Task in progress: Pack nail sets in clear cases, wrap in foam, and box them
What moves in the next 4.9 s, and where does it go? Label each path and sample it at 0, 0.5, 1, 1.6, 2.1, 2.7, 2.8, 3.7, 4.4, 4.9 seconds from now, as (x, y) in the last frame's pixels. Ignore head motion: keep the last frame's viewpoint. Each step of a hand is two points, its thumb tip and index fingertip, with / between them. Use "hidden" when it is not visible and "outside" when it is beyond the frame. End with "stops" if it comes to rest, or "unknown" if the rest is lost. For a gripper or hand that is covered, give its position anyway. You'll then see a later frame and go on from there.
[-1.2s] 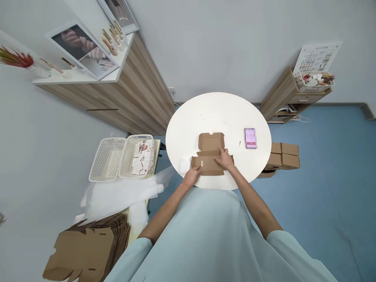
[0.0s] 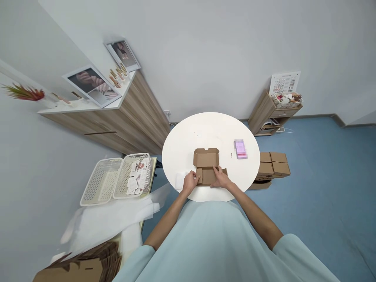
white foam-wrapped packet: (180, 180) (180, 180) (180, 180) (180, 180) (180, 180) (180, 180) (181, 179) (187, 178) (206, 179) (209, 176)
left hand: (199, 176)/(196, 176) (197, 176)/(197, 169) (200, 185)/(199, 167) (202, 186)/(201, 167) (203, 187)/(201, 168) (201, 184)/(197, 171) (192, 180)/(189, 174) (184, 181)/(181, 179) (204, 176)/(200, 170) (205, 180)/(206, 177)
right hand: (211, 188)/(212, 165) (210, 187)/(212, 166) (212, 181)/(214, 165) (219, 174)/(221, 175) (221, 176)/(221, 179) (220, 175)/(223, 178) (220, 174)/(223, 177) (217, 172)/(217, 175) (212, 178)/(215, 176) (215, 177)/(214, 178)

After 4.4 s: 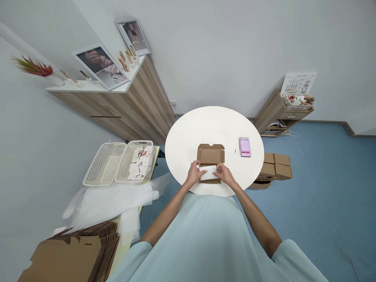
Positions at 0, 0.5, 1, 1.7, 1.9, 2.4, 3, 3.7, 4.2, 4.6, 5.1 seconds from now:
white foam-wrapped packet: (208, 172) (211, 170) (211, 170) (210, 164) (210, 164) hidden hidden hidden hidden hidden hidden
left hand: (205, 170)/(202, 164) (206, 174)/(207, 171) (207, 173)/(208, 169) (204, 156)/(196, 144) (203, 155)/(196, 144) (203, 173)/(200, 159) (202, 176)/(205, 165) (203, 167)/(204, 165) (204, 164)/(203, 165) (203, 163)/(202, 163) (200, 165)/(203, 160)
right hand: (214, 173)/(217, 171) (217, 172)/(215, 173) (216, 170)/(215, 171) (219, 155)/(225, 148) (221, 154)/(227, 146) (220, 173)/(222, 161) (223, 178)/(220, 166) (223, 171)/(221, 168) (223, 165)/(222, 167) (222, 166)/(221, 163) (224, 169)/(221, 164)

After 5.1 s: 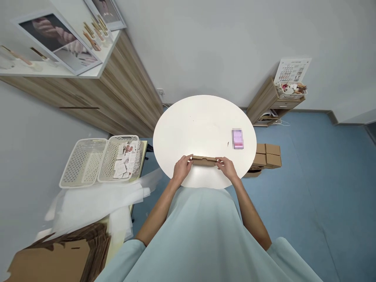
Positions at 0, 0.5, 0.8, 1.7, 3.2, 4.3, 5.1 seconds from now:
brown cardboard mailer box: (204, 161) (204, 162) (204, 162) (205, 175) (281, 166) (276, 159) (276, 159)
left hand: (192, 161)/(194, 155) (193, 161)/(194, 158) (194, 162)/(192, 156) (198, 180)/(196, 178) (276, 169)/(271, 166) (274, 161)/(271, 159) (242, 180)/(238, 177)
right hand: (216, 163)/(214, 158) (217, 162)/(215, 159) (216, 163)/(216, 157) (218, 177)/(216, 176) (298, 170)/(290, 169) unknown

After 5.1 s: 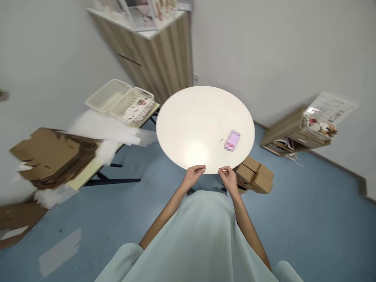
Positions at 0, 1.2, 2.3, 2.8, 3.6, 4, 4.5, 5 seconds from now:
purple nail set card: hidden hidden (132, 111) (126, 99) (148, 102) (147, 99) (147, 94) (140, 92)
left hand: (205, 170)/(206, 167) (105, 138)/(111, 136) (132, 112)/(134, 115) (120, 100)/(124, 106) (137, 100)/(143, 108) (141, 97)/(149, 105) (137, 90)/(143, 95) (131, 85)/(147, 96)
right hand: (218, 170)/(220, 171) (116, 144)/(123, 147) (124, 120)/(129, 126) (130, 114)/(135, 119) (152, 97)/(154, 102) (148, 94)/(151, 97) (151, 89)/(157, 92) (144, 84)/(150, 88)

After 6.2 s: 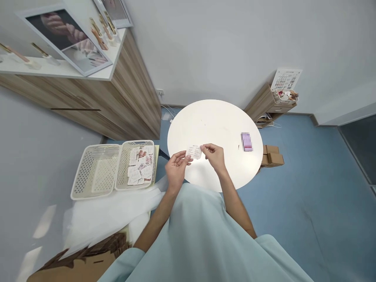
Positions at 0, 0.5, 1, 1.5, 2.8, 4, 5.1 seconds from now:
purple nail set card: (194, 152) (196, 153) (195, 152) (195, 155) (198, 154) (200, 157) (206, 161)
left hand: (191, 155)/(186, 152) (187, 153)/(196, 154) (194, 158)/(193, 153) (188, 158)/(185, 154) (198, 162)/(196, 154) (195, 158)/(194, 158) (202, 159)/(200, 156)
right hand: (201, 146)/(200, 149) (203, 147)/(202, 149) (199, 150)/(199, 152) (200, 151)/(201, 155) (203, 152)/(204, 154) (206, 151)/(206, 155) (212, 165)/(213, 163)

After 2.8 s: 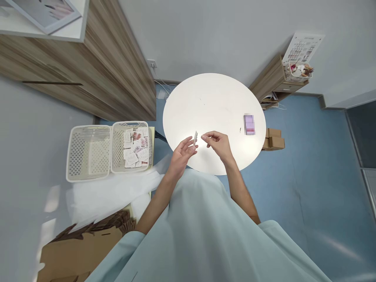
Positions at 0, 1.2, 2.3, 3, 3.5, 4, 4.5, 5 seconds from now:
purple nail set card: (196, 138) (199, 141) (205, 145) (211, 153) (199, 156) (182, 153) (182, 148) (154, 145)
left hand: (195, 146)/(193, 138) (192, 142)/(192, 141) (200, 144)/(198, 140) (207, 151)/(206, 148) (196, 155)/(195, 152) (178, 152)/(180, 149) (172, 150)/(174, 144) (97, 156)/(94, 149)
right hand: (202, 136)/(203, 138) (205, 135)/(204, 138) (211, 150)/(212, 148) (217, 148)/(216, 150) (203, 152)/(204, 153) (186, 150)/(187, 150) (186, 144)/(185, 144) (146, 143)/(150, 143)

